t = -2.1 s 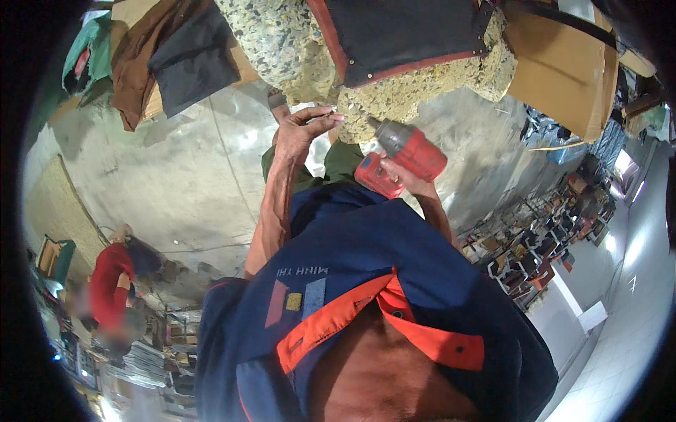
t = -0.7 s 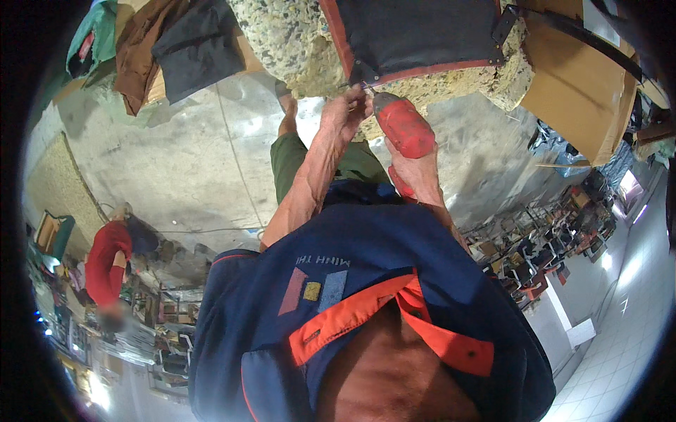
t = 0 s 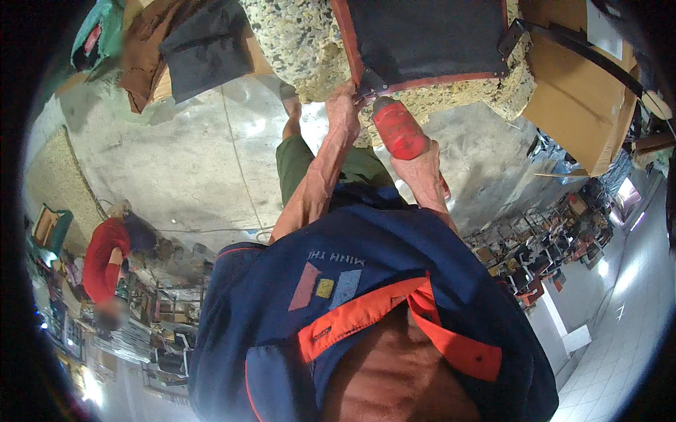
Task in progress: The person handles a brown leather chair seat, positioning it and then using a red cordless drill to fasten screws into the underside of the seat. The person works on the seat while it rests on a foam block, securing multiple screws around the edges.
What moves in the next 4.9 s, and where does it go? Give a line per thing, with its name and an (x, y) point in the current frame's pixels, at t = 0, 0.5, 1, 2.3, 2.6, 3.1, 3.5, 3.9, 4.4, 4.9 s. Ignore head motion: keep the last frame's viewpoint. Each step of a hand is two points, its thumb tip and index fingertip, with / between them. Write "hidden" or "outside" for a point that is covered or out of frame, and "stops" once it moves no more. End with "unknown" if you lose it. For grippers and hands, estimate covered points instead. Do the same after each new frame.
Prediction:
red cordless drill: (399, 129) (397, 121) (413, 123) (450, 118) (441, 101) (451, 107) (461, 135) (460, 103) (461, 75) (464, 84)
chair seat with black underside and brown leather edge: (425, 38) outside outside (377, 9) stops
left hand: (351, 81)/(358, 78) (339, 76)/(345, 71) (259, 13)/(263, 20) (421, 78)/(429, 76) (414, 78)/(425, 75) (412, 68)/(425, 70) (422, 71)/(434, 79) (427, 75)/(431, 74) (427, 65)/(436, 64) (424, 56)/(432, 57)
right hand: (395, 145)/(400, 143) (389, 138)/(394, 130) (386, 126)/(389, 123) (428, 123)/(436, 111) (439, 116)/(448, 110) (439, 120)/(448, 109) (440, 137)/(449, 126) (439, 109)/(446, 101) (453, 93)/(459, 79) (454, 97)/(459, 87)

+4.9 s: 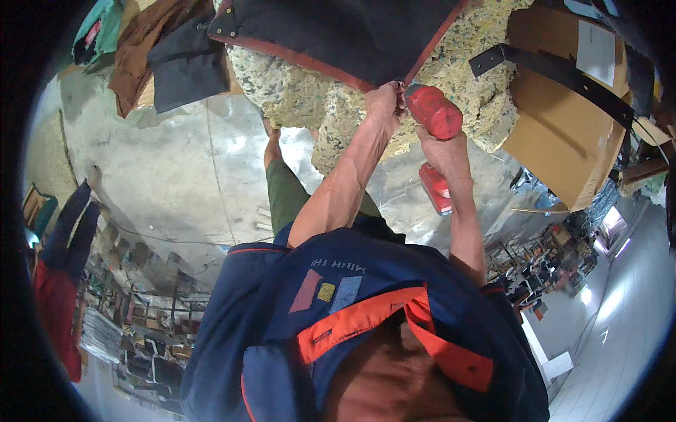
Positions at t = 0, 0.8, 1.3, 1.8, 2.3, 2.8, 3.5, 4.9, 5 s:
red cordless drill: (434, 114) (434, 147) (414, 153) (413, 136) (399, 124) (400, 128) (407, 164) (460, 17) (458, 16)
chair seat with black underside and brown leather edge: (340, 27) (340, 27) (340, 27) (340, 27) (340, 27) (340, 27) (340, 27) outside outside
left hand: (396, 84)/(404, 86) (401, 86)/(406, 94) (370, 109)/(376, 107) (377, 98)/(383, 102) (373, 100)/(382, 98) (369, 90)/(378, 92) (381, 98)/(387, 102) (384, 95)/(396, 59) (380, 102)/(400, 63)
right hand: (421, 128)/(429, 117) (409, 148)/(408, 162) (392, 157)/(401, 151) (393, 146)/(404, 128) (400, 142)/(406, 138) (394, 141)/(400, 137) (388, 165)/(397, 157) (440, 6)/outside (436, 13)/(447, 5)

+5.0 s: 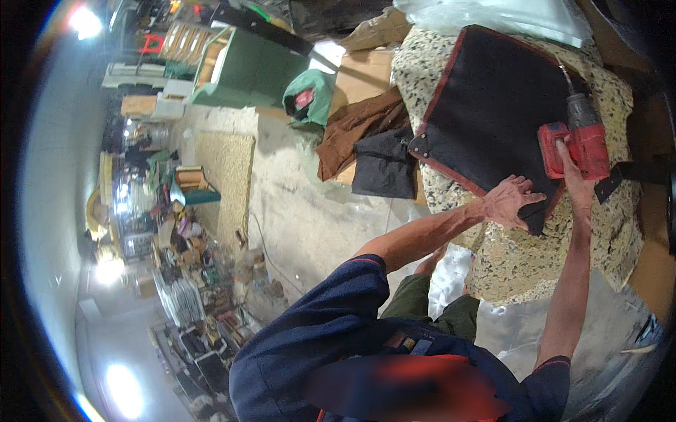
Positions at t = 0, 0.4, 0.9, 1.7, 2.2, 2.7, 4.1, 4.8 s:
red cordless drill: (581, 146) (568, 159) stops
chair seat with black underside and brown leather edge: (496, 116) (503, 114) (506, 117) (508, 117) (521, 148) (519, 150) (509, 135) (503, 108)
left hand: (526, 233)/(543, 198) (520, 233)/(539, 208) (515, 231)/(539, 212) (516, 231)/(540, 214) (512, 221)/(540, 209) (514, 219)/(541, 207) (510, 223)/(540, 211) (510, 227)/(538, 212)
right hand: (563, 147)/(571, 137) (554, 232)/(563, 227) (543, 230)/(545, 228) (543, 231)/(546, 228) (545, 224)/(542, 221) (538, 229)/(537, 228) (534, 233)/(534, 232) (536, 237)/(537, 235)

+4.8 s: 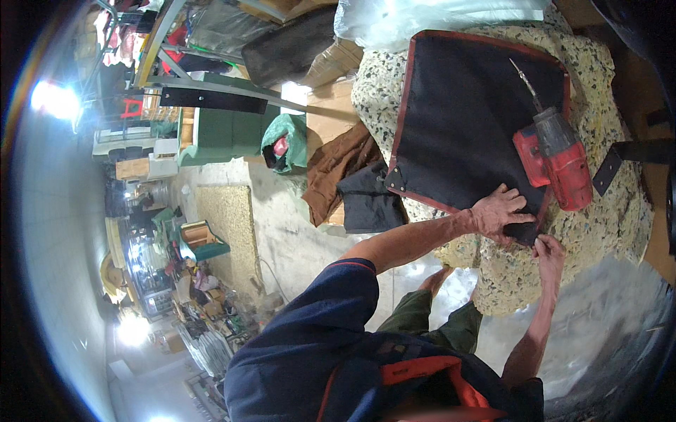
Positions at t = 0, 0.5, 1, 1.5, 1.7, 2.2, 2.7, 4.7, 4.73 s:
red cordless drill: (558, 160) (558, 160) (562, 161) (590, 304) (555, 310) (535, 313) (536, 301) (541, 285) (541, 285)
chair seat with black underside and brown leather edge: (470, 124) (470, 124) (472, 127) (470, 157) (467, 164) (467, 170) (462, 174) stops
right hand: (537, 242)/(538, 239) (546, 213)/(562, 200) (540, 159)/(543, 141) (585, 283)/(588, 269) (536, 304)/(548, 297) (516, 313)/(531, 304) (519, 299)/(534, 291) (522, 290)/(538, 280) (522, 291)/(538, 280)

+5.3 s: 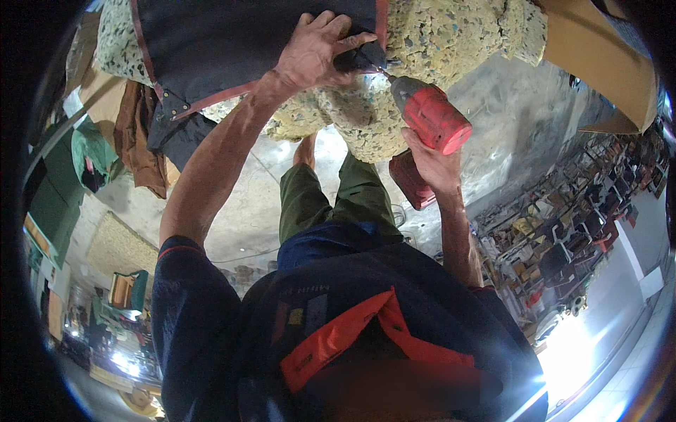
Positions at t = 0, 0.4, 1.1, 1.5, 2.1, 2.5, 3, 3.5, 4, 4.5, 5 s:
red cordless drill: (430, 117) (432, 128) (414, 124) (409, 113) (404, 106) (407, 102) (393, 103) (452, 88) (458, 159) (474, 136) (465, 139)
chair seat with black underside and brown leather edge: (243, 38) (244, 42) (245, 45) (244, 45) (243, 45) (241, 49) (245, 43) (275, 43) stops
left hand: (347, 72)/(377, 36) (344, 71)/(377, 36) (341, 75)/(375, 36) (344, 73)/(375, 37) (347, 73)/(376, 38) (350, 71)/(376, 38) (350, 67)/(365, 43) (340, 51)/(348, 39) (359, 139)/(365, 135) (394, 118)/(398, 112) (392, 114)/(396, 109)
right hand: (407, 128)/(417, 114) (404, 137)/(414, 126) (392, 137)/(396, 119) (389, 127)/(398, 107) (392, 127)/(401, 107) (397, 123)/(404, 106) (391, 125)/(402, 114) (425, 103)/(430, 91) (431, 170)/(436, 147) (449, 147)/(454, 131) (445, 152)/(450, 138)

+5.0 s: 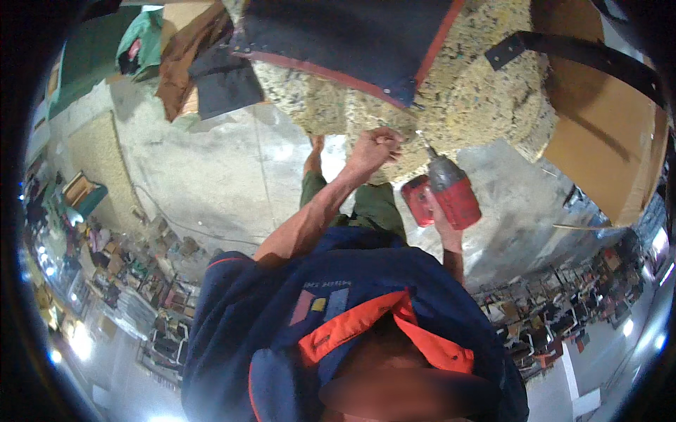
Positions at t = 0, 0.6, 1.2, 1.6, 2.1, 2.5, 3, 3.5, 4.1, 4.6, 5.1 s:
red cordless drill: (447, 193) (446, 79) (398, 18) (398, 18) (398, 18) (398, 18) (398, 18) (395, 23) (433, 164) (433, 165) (449, 136)
chair seat with black underside and brown leather edge: (349, 38) (349, 38) (346, 22) (348, 14) (344, 14) (337, 20) outside stops
left hand: (396, 143)/(400, 141) (402, 114)/(413, 73) (394, 106)/(410, 73) (391, 103)/(412, 76) (389, 103)/(410, 76) (389, 103)/(409, 75) (389, 85)/(398, 74) (322, 108)/(327, 103) (375, 85)/(381, 83) (403, 97)/(407, 100) (406, 86)/(414, 87)
right hand: (425, 197)/(434, 188) (447, 106)/(458, 83) (417, 66)/(425, 57) (407, 100)/(402, 102) (407, 99)/(402, 105) (405, 100)/(402, 105) (389, 45)/(404, 25) (394, 37)/(405, 7) (403, 170)/(420, 152) (417, 172)/(423, 166) (431, 146)/(440, 134)

